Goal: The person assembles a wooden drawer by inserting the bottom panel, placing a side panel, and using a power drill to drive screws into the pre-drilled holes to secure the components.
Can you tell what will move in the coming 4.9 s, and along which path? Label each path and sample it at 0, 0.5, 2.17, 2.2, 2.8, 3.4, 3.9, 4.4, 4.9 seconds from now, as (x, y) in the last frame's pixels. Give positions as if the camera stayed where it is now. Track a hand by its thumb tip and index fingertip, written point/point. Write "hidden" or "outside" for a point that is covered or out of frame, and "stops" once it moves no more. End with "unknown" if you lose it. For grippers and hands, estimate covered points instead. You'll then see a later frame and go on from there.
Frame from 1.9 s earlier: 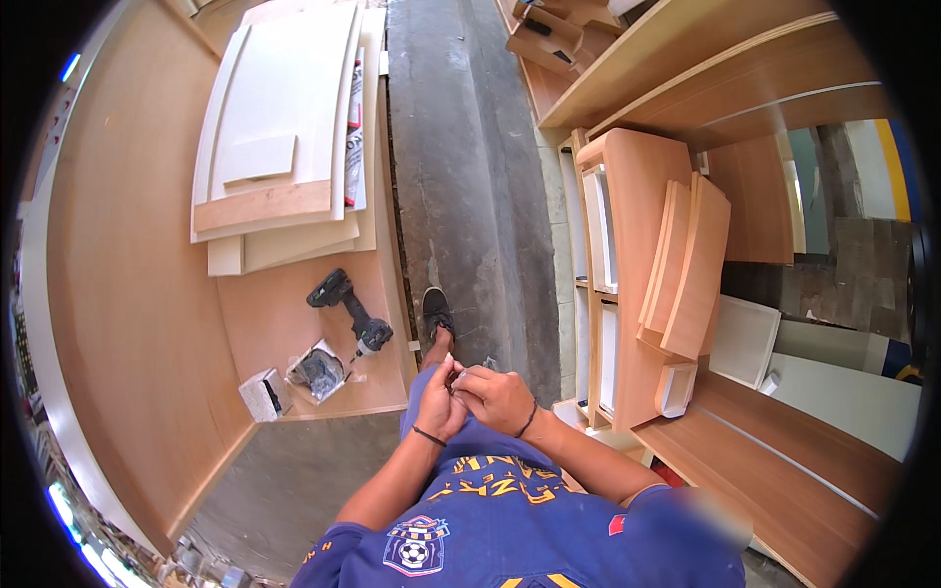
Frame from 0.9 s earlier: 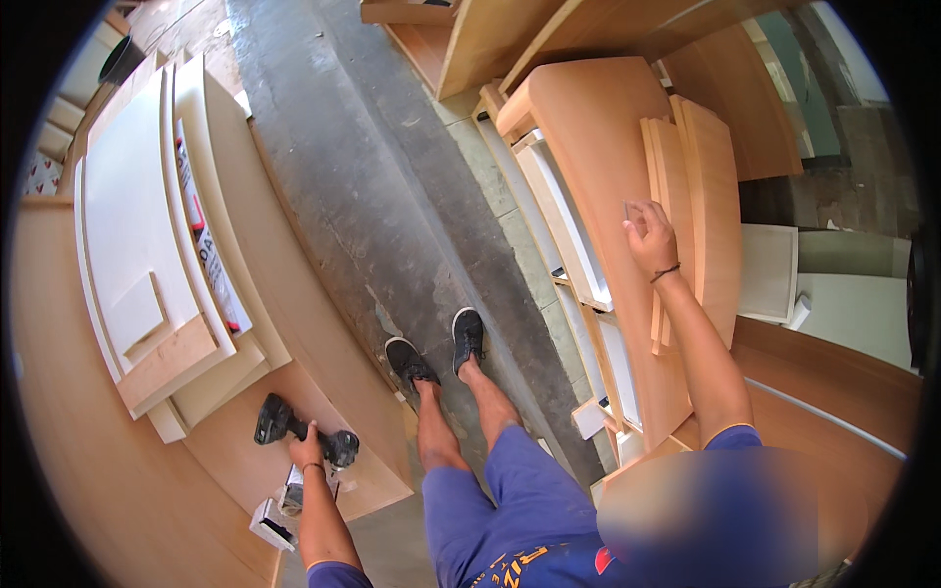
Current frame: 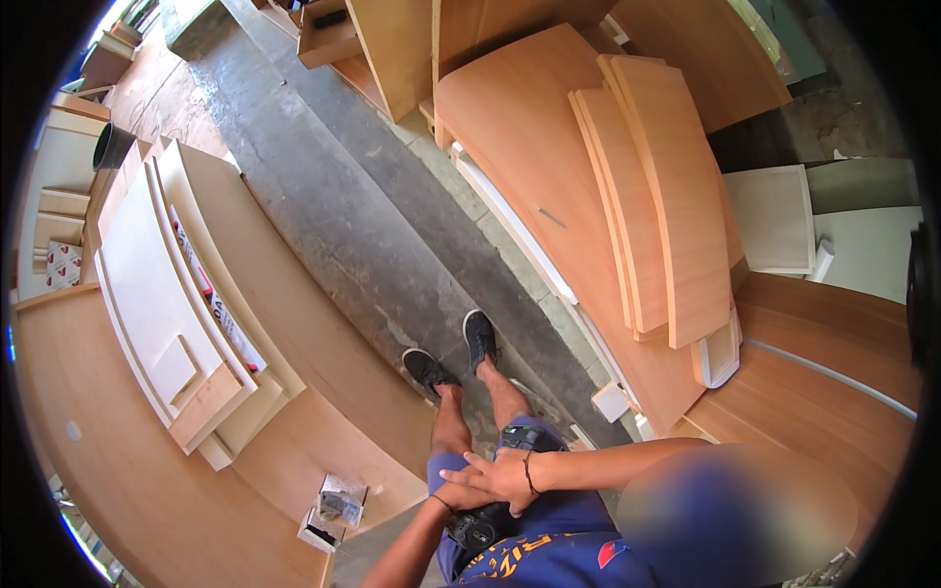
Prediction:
black and green cordless drill: (500, 488) (552, 463) (553, 396) (554, 396) (566, 388) (581, 376) (600, 375) (604, 377) (596, 375)
white wooden drawer: (512, 223) (512, 223) (512, 223) (512, 223) (512, 223) (512, 223) (505, 221) (496, 242) (472, 263)
long metal screw: hidden hidden (464, 360) (465, 360) (487, 343) (517, 310) (562, 303) (560, 314) (535, 323)
left hand: (494, 492)/(496, 478) (516, 290)/(519, 301) (448, 341)/(457, 339) (450, 340)/(459, 338) (471, 330)/(479, 330) (515, 319)/(529, 310) (531, 238)/(508, 247) (498, 263)/(483, 266) (450, 302)/(441, 301)
right hand: (518, 506)/(445, 472) (554, 492)/(547, 453) (544, 414)/(540, 400) (544, 414)/(539, 399) (555, 402)/(553, 386) (574, 380)/(567, 357) (603, 383)/(595, 354) (606, 388)/(598, 358) (598, 386)/(583, 363)

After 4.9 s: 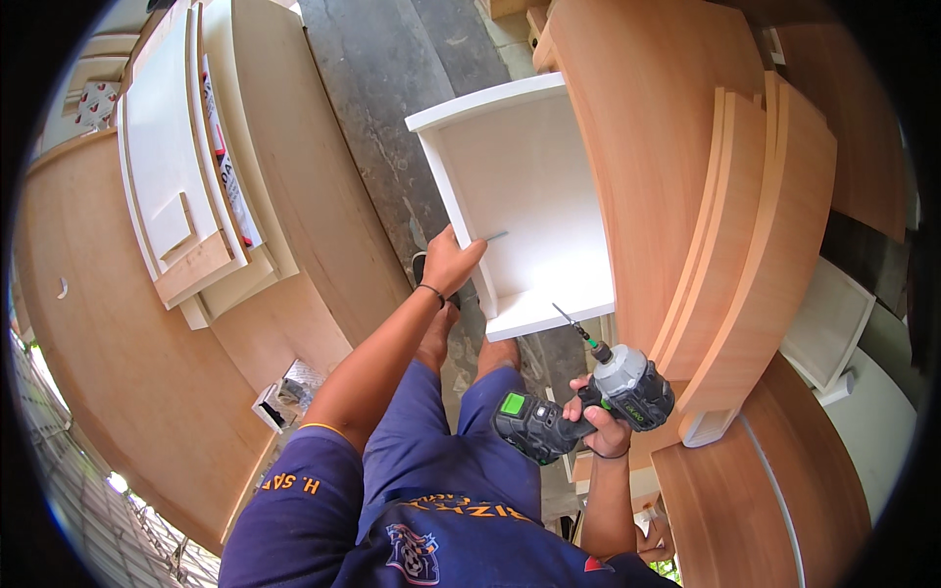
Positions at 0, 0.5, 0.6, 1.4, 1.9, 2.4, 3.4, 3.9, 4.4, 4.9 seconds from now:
black and green cordless drill: (594, 406) (602, 393) (602, 391) (539, 251) (534, 219) (530, 226) stops
white wooden drawer: (520, 209) (498, 213) (497, 213) (476, 194) stops
long metal screw: (560, 312) (556, 296) (554, 295) (437, 189) (434, 188) (425, 205) stops
left hand: (479, 242)/(471, 233) (430, 258)/(426, 250) (429, 258)/(425, 250) (448, 233)/(463, 226) (428, 176)/(453, 170) (426, 195)/(446, 187) stops
right hand: (590, 412)/(588, 378) (599, 396)/(596, 361) (600, 394)/(596, 359) (532, 232)/(517, 219) (518, 203)/(508, 205) (510, 215)/(500, 219) (508, 213)/(499, 222) stops

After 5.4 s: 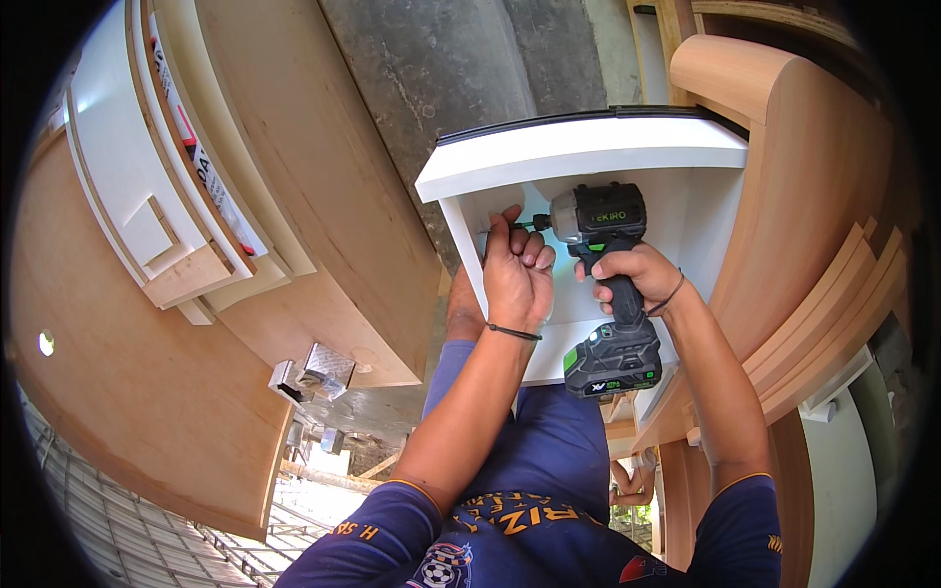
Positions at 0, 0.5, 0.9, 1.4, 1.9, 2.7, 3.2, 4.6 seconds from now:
left hand: (491, 215)/(518, 209) (504, 273)/(517, 271) (488, 273)/(485, 267) (493, 272)/(491, 266) (495, 271)/(493, 265) (501, 269)/(496, 265) (503, 268)/(500, 265) (494, 274)/(492, 268)
right hand: (599, 268)/(583, 267) (602, 268)/(578, 255) (605, 269)/(581, 251) (605, 269)/(582, 249) (602, 269)/(579, 249) stops

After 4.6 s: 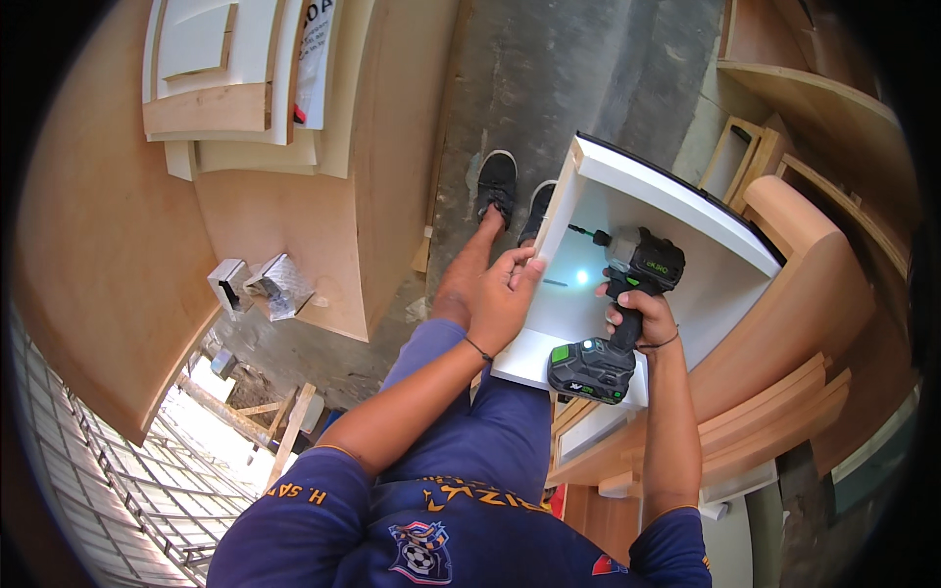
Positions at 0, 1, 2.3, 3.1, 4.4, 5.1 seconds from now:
black and green cordless drill: (626, 312) (627, 391) (616, 409) (611, 416) (589, 400) (589, 400)
long metal screw: hidden (547, 340) (543, 334) (545, 343) (527, 321) (521, 321)
left hand: (536, 265)/(529, 259) (545, 322)/(558, 322) (538, 322)/(540, 333) (547, 331)/(539, 339) (524, 312)/(536, 317) (524, 311)/(535, 315)
right hand: (624, 298)/(609, 274) (623, 388)/(610, 364) (611, 395)/(593, 383) (608, 405)/(591, 398) (590, 373)/(572, 365) (587, 375)/(571, 369)

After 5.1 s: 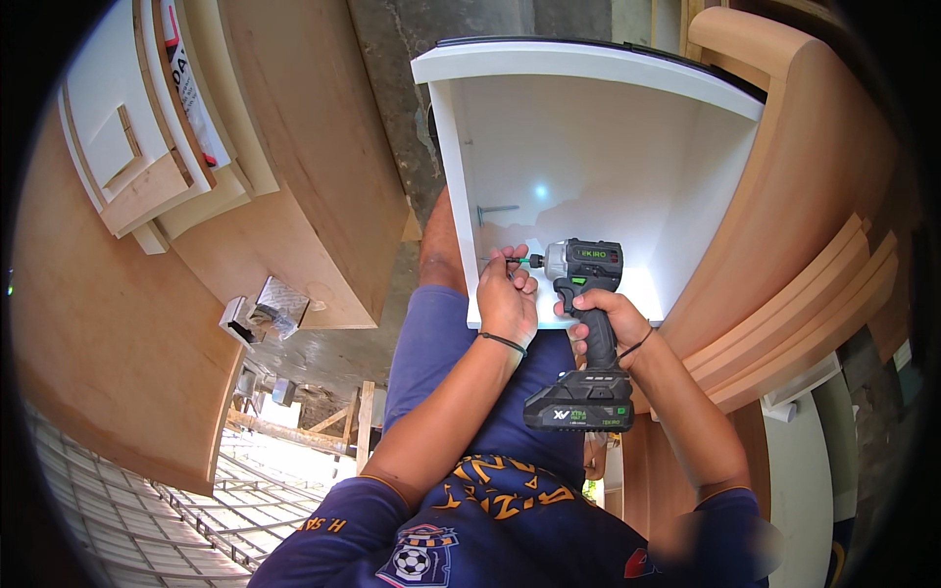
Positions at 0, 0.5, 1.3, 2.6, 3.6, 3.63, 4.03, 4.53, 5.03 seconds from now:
left hand: (495, 250)/(509, 250) (494, 248)/(508, 249) (495, 247)/(509, 248) (462, 271)/(468, 273) stops

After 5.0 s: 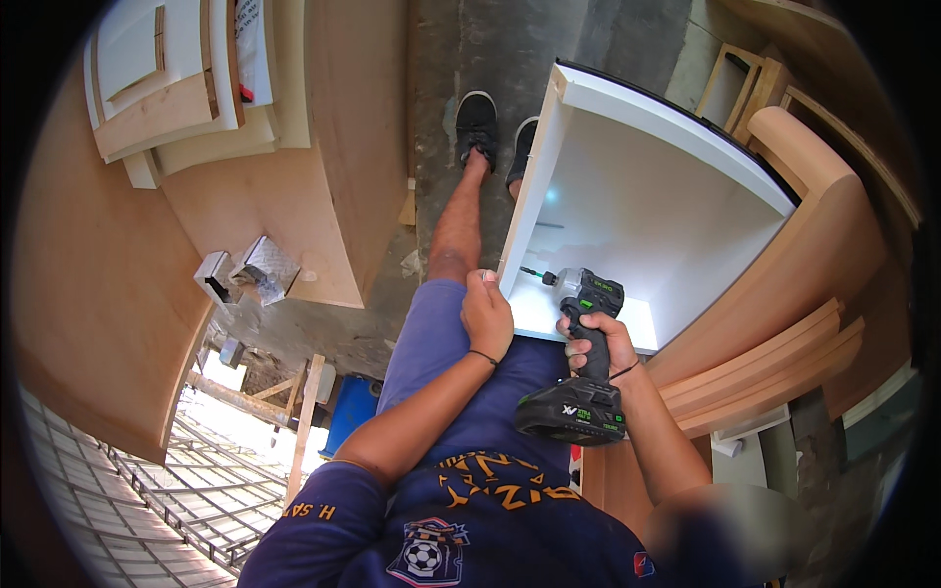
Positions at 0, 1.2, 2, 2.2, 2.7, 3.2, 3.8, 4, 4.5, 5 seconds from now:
black and green cordless drill: (588, 350) (602, 354) (602, 383) (592, 420) (584, 466) (624, 494) (659, 456) (661, 445) (665, 440) (659, 436)
white wooden drawer: (632, 213) (632, 213) (634, 252) (631, 242) (639, 238) (667, 229) (704, 220) (703, 206) (695, 219) (695, 219)
left hand: (490, 274)/(490, 275) (500, 283)/(511, 274) (532, 290)/(521, 280) (522, 270)/(512, 253) (580, 278)/(578, 261) (611, 282)/(608, 268) (662, 288)/(652, 293) (661, 287)/(658, 281) (653, 304)/(655, 284) (520, 284)/(527, 279)
right hand: (587, 319)/(569, 315) (607, 324)/(589, 318) (612, 367)/(604, 347) (584, 417)/(593, 395) (573, 469)/(592, 450) (625, 497)/(645, 492) (663, 449)/(672, 449) (665, 436)/(673, 435) (671, 431)/(674, 434) (665, 424)/(681, 437)

